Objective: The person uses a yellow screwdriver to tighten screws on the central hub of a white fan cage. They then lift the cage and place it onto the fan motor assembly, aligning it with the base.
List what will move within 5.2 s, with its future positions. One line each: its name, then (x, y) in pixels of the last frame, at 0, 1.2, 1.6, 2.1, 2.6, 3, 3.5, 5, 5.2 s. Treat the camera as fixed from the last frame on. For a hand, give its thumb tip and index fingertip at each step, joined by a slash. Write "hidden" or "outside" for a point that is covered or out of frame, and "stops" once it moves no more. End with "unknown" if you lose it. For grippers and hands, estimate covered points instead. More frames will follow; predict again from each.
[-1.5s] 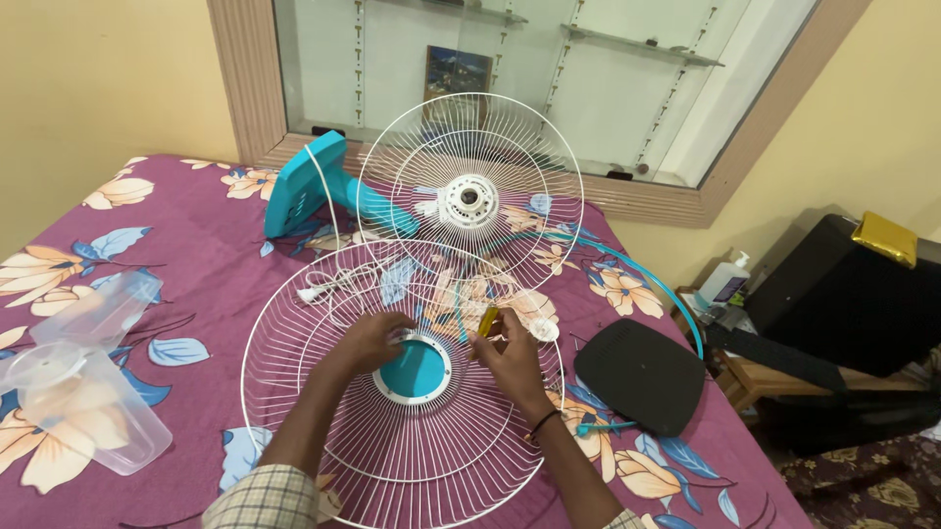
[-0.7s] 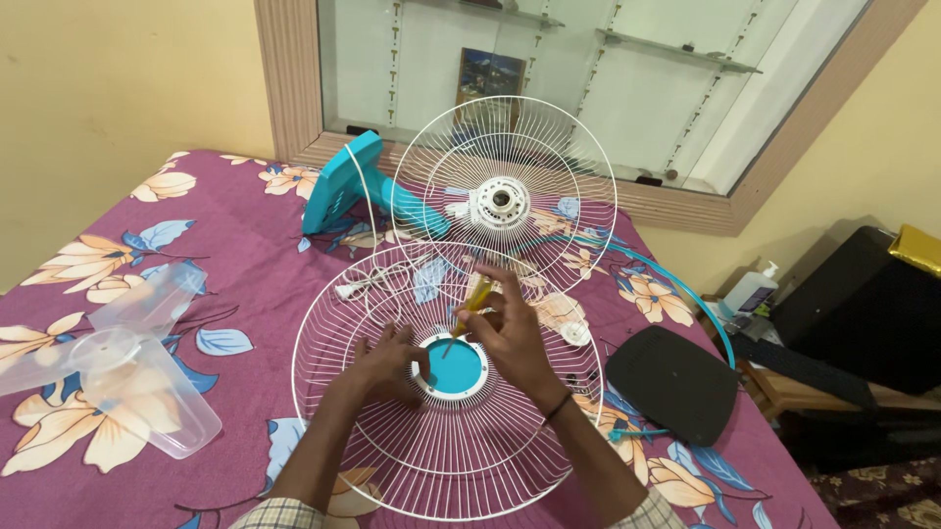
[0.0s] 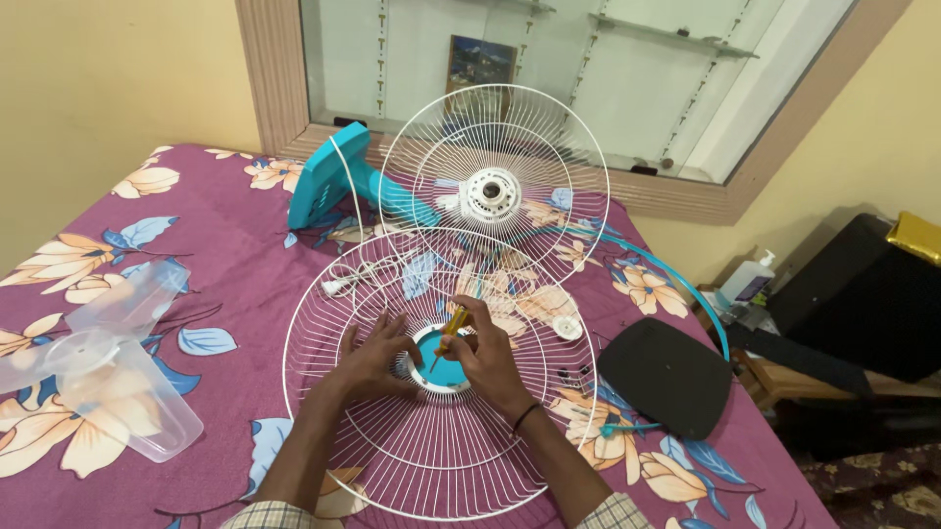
yellow screwdriver: (451, 329) (445, 337) (440, 339) (436, 338) (440, 340) (457, 325) (442, 341) stops
right hand: (447, 337)/(453, 298) (444, 347)/(441, 307) (438, 349)/(439, 311) (428, 347)/(435, 314) (422, 342)/(446, 326) (448, 327)/(465, 301) (437, 345)/(436, 311) (416, 353)/(431, 333) (419, 352)/(441, 339)

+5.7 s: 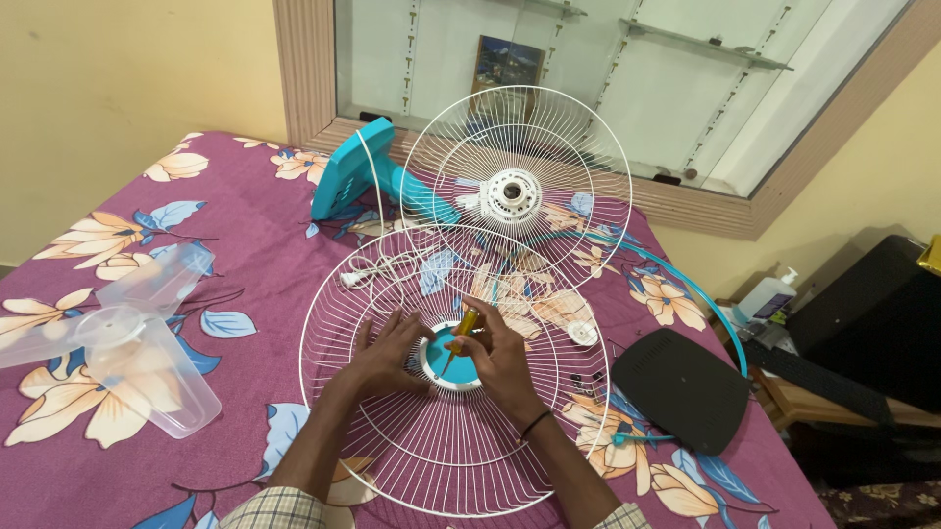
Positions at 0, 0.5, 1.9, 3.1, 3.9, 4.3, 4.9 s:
yellow screwdriver: (462, 332) (460, 332) (461, 336) (455, 336) (447, 337) (444, 340) (457, 335)
left hand: (435, 401)/(434, 343) (433, 403)/(425, 312) (403, 357)/(421, 320) (396, 336)/(416, 314) (401, 329)/(412, 315) (398, 326)/(409, 315) (397, 321)/(407, 310)
right hand: (459, 337)/(462, 300) (460, 336)/(460, 304) (448, 339)/(459, 313) (454, 341)/(451, 300) (442, 346)/(436, 313) (430, 350)/(441, 328) (441, 340)/(461, 329)

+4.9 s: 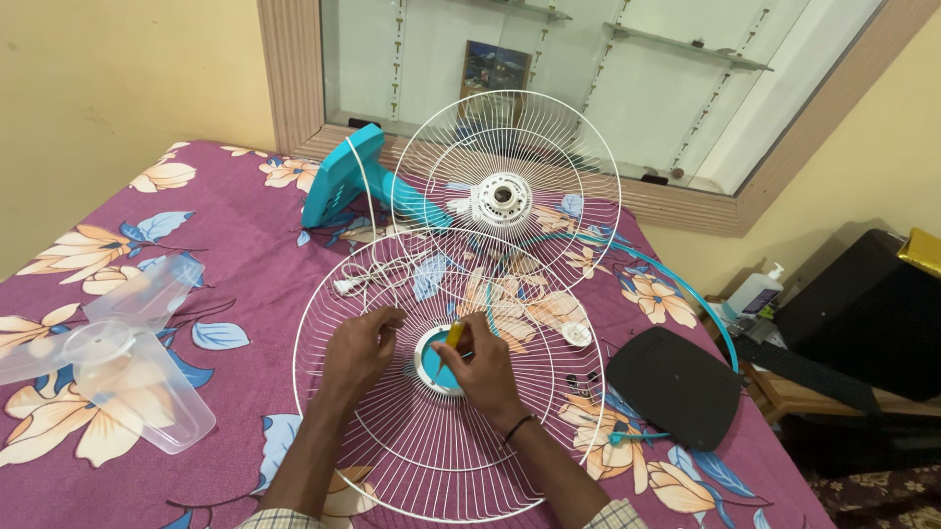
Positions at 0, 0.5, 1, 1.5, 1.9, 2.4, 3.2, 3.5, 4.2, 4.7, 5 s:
yellow screwdriver: (451, 339) (478, 328) (460, 337) (455, 340) (448, 343) (442, 341) (460, 338) (480, 329) (464, 342) stops
right hand: (436, 344)/(456, 333) (470, 326)/(479, 314) (458, 345)/(457, 299) (452, 349)/(450, 306) (444, 353)/(435, 315) (435, 348)/(430, 324) (443, 340)/(459, 328) (474, 332)/(482, 294) (460, 348)/(457, 313) (462, 355)/(452, 319) (459, 354)/(450, 320)

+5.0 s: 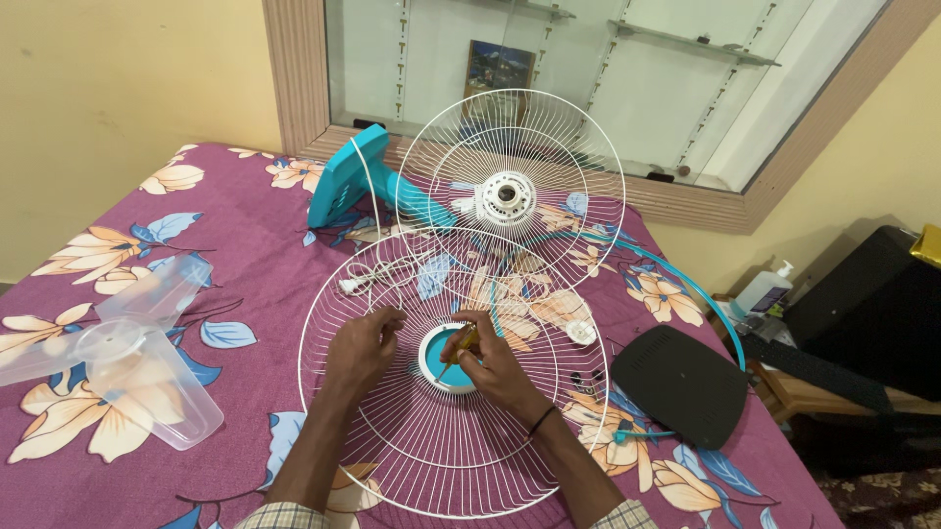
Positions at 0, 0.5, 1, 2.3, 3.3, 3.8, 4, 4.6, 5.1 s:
yellow screwdriver: (463, 342) (450, 339) (450, 333) (483, 326) (465, 338) (462, 339) (462, 339) (457, 338) (446, 335)
right hand: (461, 353)/(453, 319) (448, 346)/(437, 321) (444, 342)/(441, 322) (486, 323)/(490, 303) (459, 344)/(461, 321) (453, 348)/(453, 323) (455, 343)/(457, 318) (445, 346)/(451, 315) (439, 343)/(436, 320)

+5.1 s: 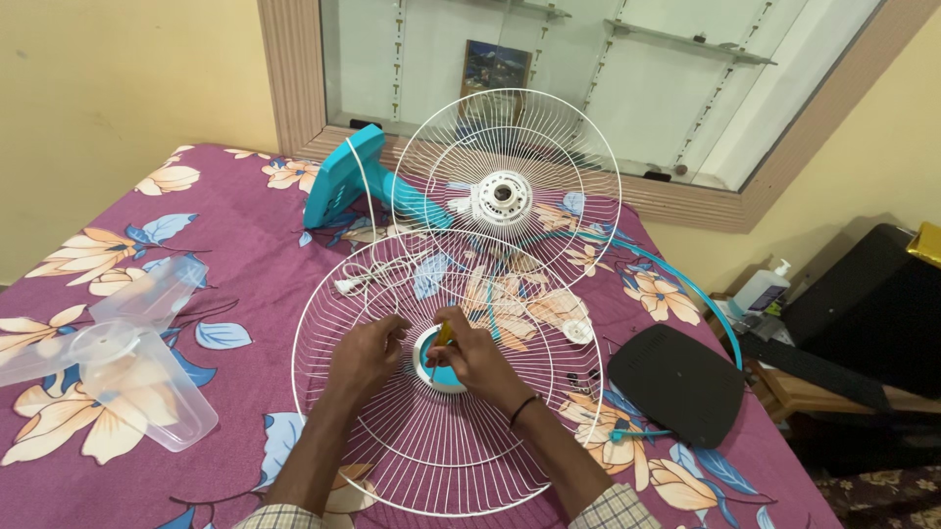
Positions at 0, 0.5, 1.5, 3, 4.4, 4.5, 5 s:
yellow screwdriver: (444, 336) (444, 342) (462, 333) (452, 339) (465, 335) (478, 323) (466, 331)
left hand: (398, 341)/(408, 327) (397, 341)/(406, 326) (395, 342)/(406, 326) (397, 341)/(407, 330) (427, 358)/(435, 328) (430, 369)/(438, 330) (421, 415)/(409, 340)
right hand: (438, 344)/(434, 321) (423, 348)/(442, 327) (460, 344)/(458, 308) (439, 353)/(443, 310) (444, 336)/(463, 324) (462, 325)/(478, 306) (458, 336)/(457, 310)

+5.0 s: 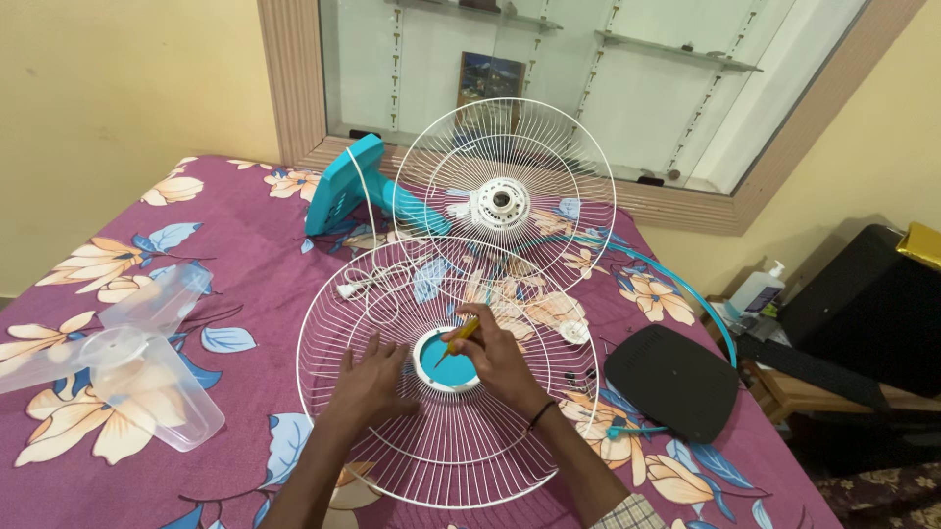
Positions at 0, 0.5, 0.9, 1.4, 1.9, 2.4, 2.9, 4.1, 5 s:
yellow screwdriver: (463, 334) (455, 340) (454, 340) (441, 346) (438, 337) (430, 338) (433, 339) (521, 321) (523, 330)
left hand: (420, 417)/(407, 343) (392, 375)/(400, 329) (383, 374)/(396, 334) (415, 369)/(423, 344) (432, 369)/(427, 366) (412, 383)/(418, 365) (398, 383)/(402, 357) (410, 373)/(404, 350) (319, 333)/(330, 335)
right hand: (455, 339)/(454, 313) (455, 347)/(450, 322) (457, 347)/(448, 319) (446, 354)/(432, 343) (439, 346)/(430, 324) (424, 343)/(420, 337) (427, 342)/(430, 334) (514, 310)/(520, 294) (510, 331)/(514, 316)

